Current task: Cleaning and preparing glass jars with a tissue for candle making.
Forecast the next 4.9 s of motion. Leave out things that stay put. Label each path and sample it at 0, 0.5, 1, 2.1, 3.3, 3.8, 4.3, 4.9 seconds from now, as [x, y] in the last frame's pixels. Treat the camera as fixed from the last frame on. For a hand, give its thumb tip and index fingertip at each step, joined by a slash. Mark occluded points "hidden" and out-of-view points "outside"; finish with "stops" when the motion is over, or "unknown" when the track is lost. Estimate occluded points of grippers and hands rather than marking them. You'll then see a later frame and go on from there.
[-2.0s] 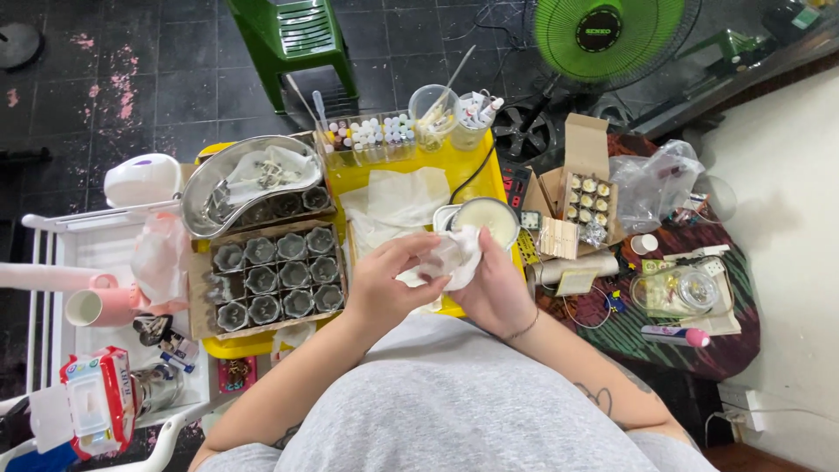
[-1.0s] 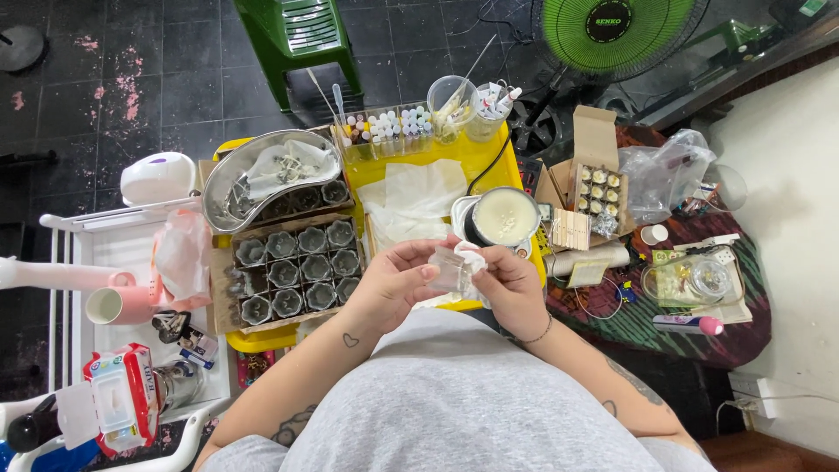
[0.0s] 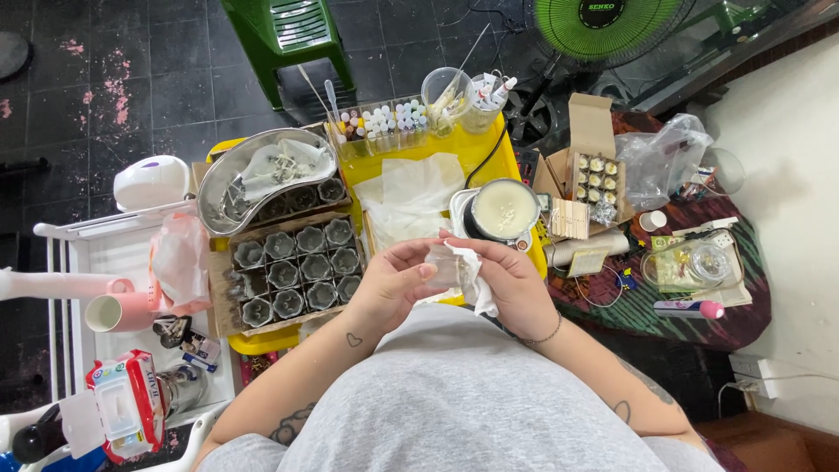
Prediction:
white tissue: [475, 278] [465, 265] [476, 252] [453, 272] [450, 283] [452, 285] [451, 286] [458, 290]
small scalloped glass jar: [446, 267] [444, 258] [451, 257] [309, 260] [235, 283] stops
left hand: [430, 267]/[438, 246] [434, 273]/[432, 238] [445, 279]/[445, 246] [337, 265]/[317, 240] [277, 311]/[244, 308] [277, 315]/[242, 302] [279, 315]/[245, 298] [285, 305]/[253, 295]
right hand: [473, 260]/[447, 243] [474, 253]/[449, 236] [482, 238]/[457, 219] [456, 255]/[439, 246] [449, 262]/[432, 255] [451, 264]/[435, 259] [451, 266]/[435, 261] [456, 270]/[441, 261]

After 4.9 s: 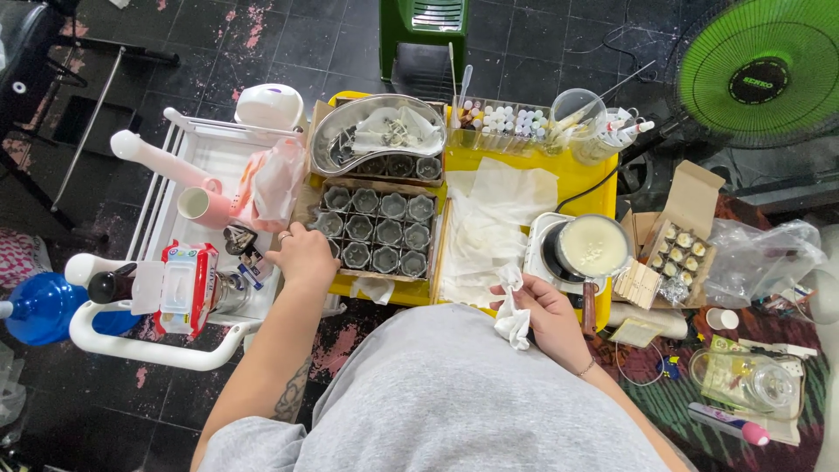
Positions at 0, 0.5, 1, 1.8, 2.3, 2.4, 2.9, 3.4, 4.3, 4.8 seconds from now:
white tissue: [511, 312] [512, 312] [526, 316] [559, 344] [571, 340] [574, 335] [560, 342] [556, 334] [566, 330] [576, 344]
small scalloped glass jar: [329, 249] [321, 243] [411, 241] [569, 242] [577, 256] [577, 253] [564, 245] [570, 247] [593, 283] [596, 304]
left hand: [340, 265]/[315, 246] [327, 261]/[305, 240] [389, 247]/[403, 212] [549, 251]/[549, 229] [559, 265]/[561, 242] [559, 263]/[562, 240] [546, 237]/[552, 229] [547, 250]/[555, 231] [577, 300]/[593, 260] [572, 338]/[590, 287]
right hand: [517, 292]/[503, 279] [519, 296]/[506, 279] [532, 297]/[518, 282] [552, 309]/[585, 257] [571, 296]/[578, 269] [577, 292]/[576, 267] [562, 299]/[588, 250] [562, 293]/[581, 249] [563, 294]/[584, 259] [549, 320]/[555, 293]

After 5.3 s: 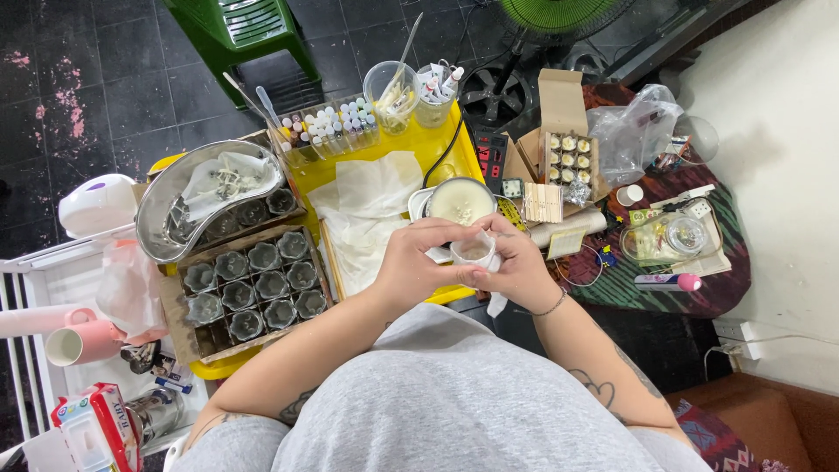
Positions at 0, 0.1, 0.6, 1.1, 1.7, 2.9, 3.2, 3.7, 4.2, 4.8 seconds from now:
white tissue: [494, 286] [494, 285] [496, 271] [510, 273] [511, 273] [497, 294] [492, 296] [484, 302] [476, 306] [474, 309]
small scalloped glass jar: [472, 248] [472, 247] [492, 248] [512, 250] [511, 251] [479, 269] [476, 271] [473, 278] [469, 282] [467, 286]
left hand: [478, 275]/[476, 233] [476, 275]/[476, 233] [395, 199]/[450, 200] [386, 194]/[412, 175] [395, 209]/[392, 175] [471, 300]/[478, 250] [471, 300]/[471, 253] [461, 304]/[472, 252] [458, 309]/[478, 257] [460, 317]/[478, 272]
right hand: [465, 273]/[462, 256] [465, 271]/[463, 254] [479, 278]/[479, 253] [498, 279]/[497, 254] [498, 280]/[495, 256] [467, 299]/[468, 270] [463, 302]/[464, 279] [468, 315]/[463, 288] [472, 323]/[461, 295] [470, 328]/[459, 299]

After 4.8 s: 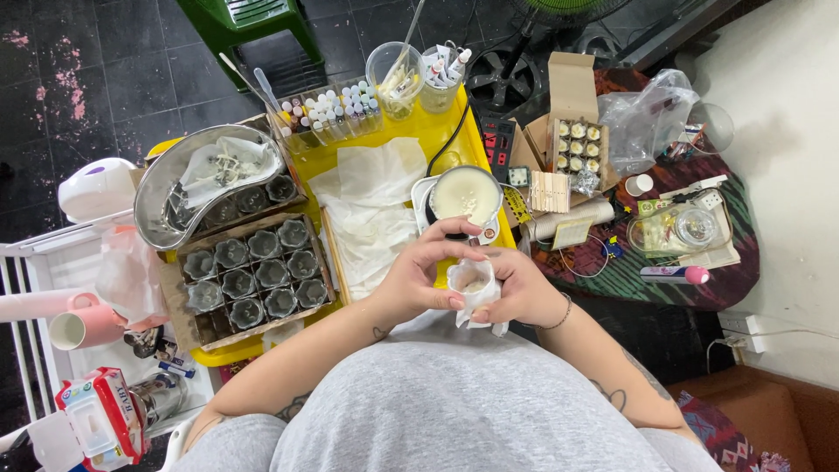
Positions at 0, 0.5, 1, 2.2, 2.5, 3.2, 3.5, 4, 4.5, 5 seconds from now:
white tissue: [477, 302] [472, 302] [482, 299] [514, 290] [513, 290] [501, 272] [495, 277] [479, 319] [476, 324] [478, 329]
small scalloped glass jar: [471, 278] [469, 278] [479, 276] [516, 267] [514, 266] [480, 257] [469, 271] [481, 276] [477, 278] [476, 282]
left hand: [463, 310]/[481, 264] [453, 301]/[474, 265] [442, 273]/[465, 244] [437, 258]/[433, 217] [455, 248]/[433, 193] [472, 291]/[448, 208] [474, 302]/[450, 224] [471, 303]/[465, 245] [471, 304]/[470, 254] [467, 322]/[471, 274]
right hand: [472, 320]/[462, 291] [467, 320]/[459, 295] [475, 320]/[472, 293] [506, 305]/[496, 278] [503, 302]/[497, 277] [472, 283]/[477, 240] [467, 295]/[464, 247] [473, 311]/[471, 261] [473, 313]/[462, 261] [475, 317]/[460, 270]

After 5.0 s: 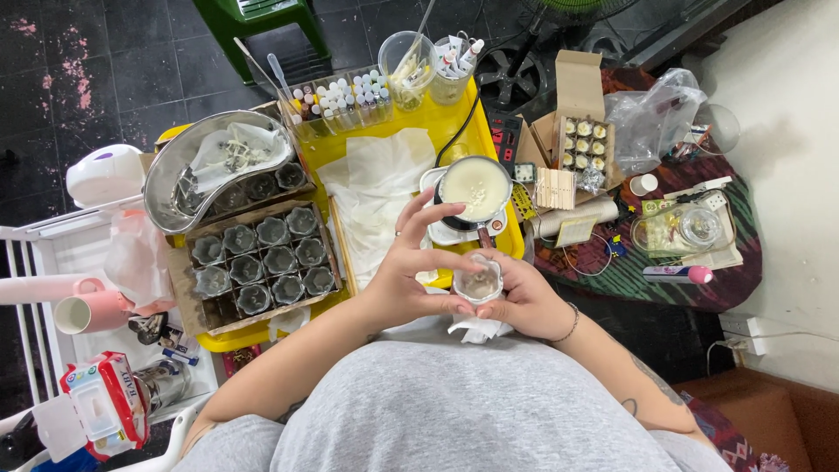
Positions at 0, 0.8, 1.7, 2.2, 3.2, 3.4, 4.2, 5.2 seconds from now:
white tissue: [478, 326] [520, 312] [464, 284] [468, 300] [515, 305] [514, 307] [489, 284] [483, 281]
small scalloped glass jar: [477, 279] [527, 265] [482, 255] [481, 266] [528, 262] [525, 262] [499, 249] [506, 256]
left hand: [468, 319]/[473, 271] [418, 242]/[436, 206] [448, 284]/[477, 232] [426, 278]/[476, 251] [460, 250]/[462, 201] [444, 252]/[450, 211] [443, 275]/[487, 236] [376, 211]/[466, 218]
right hand: [476, 314]/[462, 267] [522, 294]/[509, 253] [462, 279]/[484, 227] [460, 295]/[472, 245] [506, 286]/[513, 250] [503, 287]/[510, 250] [473, 262]/[498, 229] [476, 270]/[501, 235]

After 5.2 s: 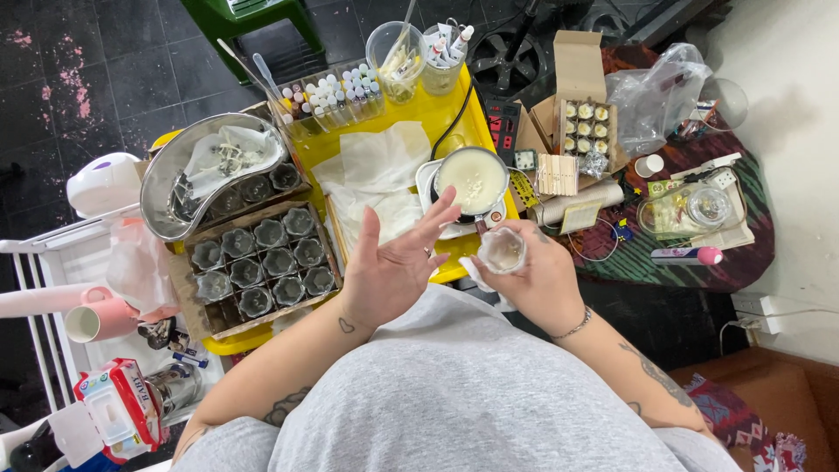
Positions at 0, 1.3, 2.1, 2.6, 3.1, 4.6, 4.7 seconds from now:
white tissue: [480, 277] [512, 286] [491, 294] [525, 286] [527, 293] [460, 282] [459, 284]
small scalloped glass jar: [502, 250] [531, 245] [488, 242] [539, 234] [536, 239] [476, 241] [476, 242]
left hand: [368, 209]/[459, 214] [445, 268]/[455, 226] [363, 210]/[440, 218] [432, 211]/[454, 204] [418, 222]/[444, 210] [429, 289]/[458, 233] [427, 287]/[456, 238]
right hand: [472, 265]/[497, 229] [497, 258]/[516, 232] [483, 266]/[472, 220] [529, 255]/[529, 212] [527, 260]/[525, 219] [458, 259]/[481, 208] [456, 262]/[477, 212]

